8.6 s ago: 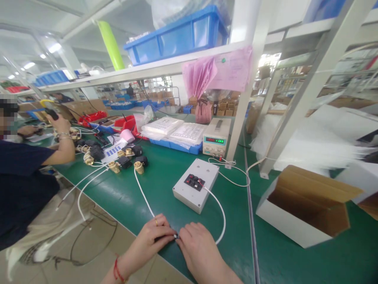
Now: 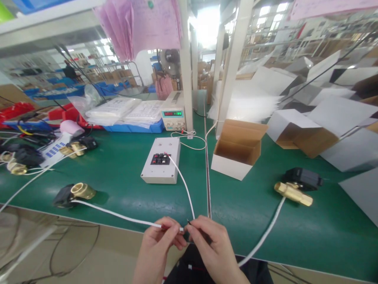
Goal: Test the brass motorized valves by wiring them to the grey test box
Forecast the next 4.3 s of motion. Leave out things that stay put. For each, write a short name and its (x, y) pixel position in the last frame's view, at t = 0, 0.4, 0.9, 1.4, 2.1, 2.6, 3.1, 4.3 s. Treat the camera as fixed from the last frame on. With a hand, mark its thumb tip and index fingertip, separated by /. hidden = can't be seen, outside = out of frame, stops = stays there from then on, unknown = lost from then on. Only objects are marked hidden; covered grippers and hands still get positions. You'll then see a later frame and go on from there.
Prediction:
brass motorized valve with white cable: (73, 194) (77, 193) (82, 193) (88, 190) stops
left hand: (179, 223)/(179, 233) (178, 219)/(179, 226) (184, 217)/(186, 226) stops
right hand: (189, 224)/(189, 243) (188, 224)/(187, 243) (193, 221)/(193, 242) (192, 218)/(193, 241) (193, 218)/(194, 240) (195, 222)/(196, 243) stops

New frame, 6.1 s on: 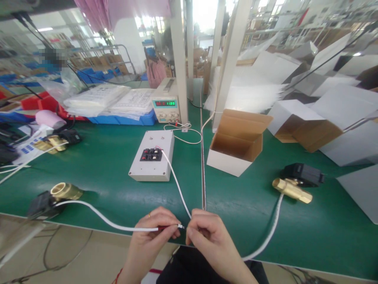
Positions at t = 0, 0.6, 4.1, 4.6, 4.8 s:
brass motorized valve with white cable: (54, 199) (54, 198) (90, 204) (81, 209) (81, 209)
left hand: (177, 224)/(181, 234) (179, 226)/(181, 234) (78, 207)/(78, 197) (155, 225)/(161, 213) (188, 227)/(202, 218)

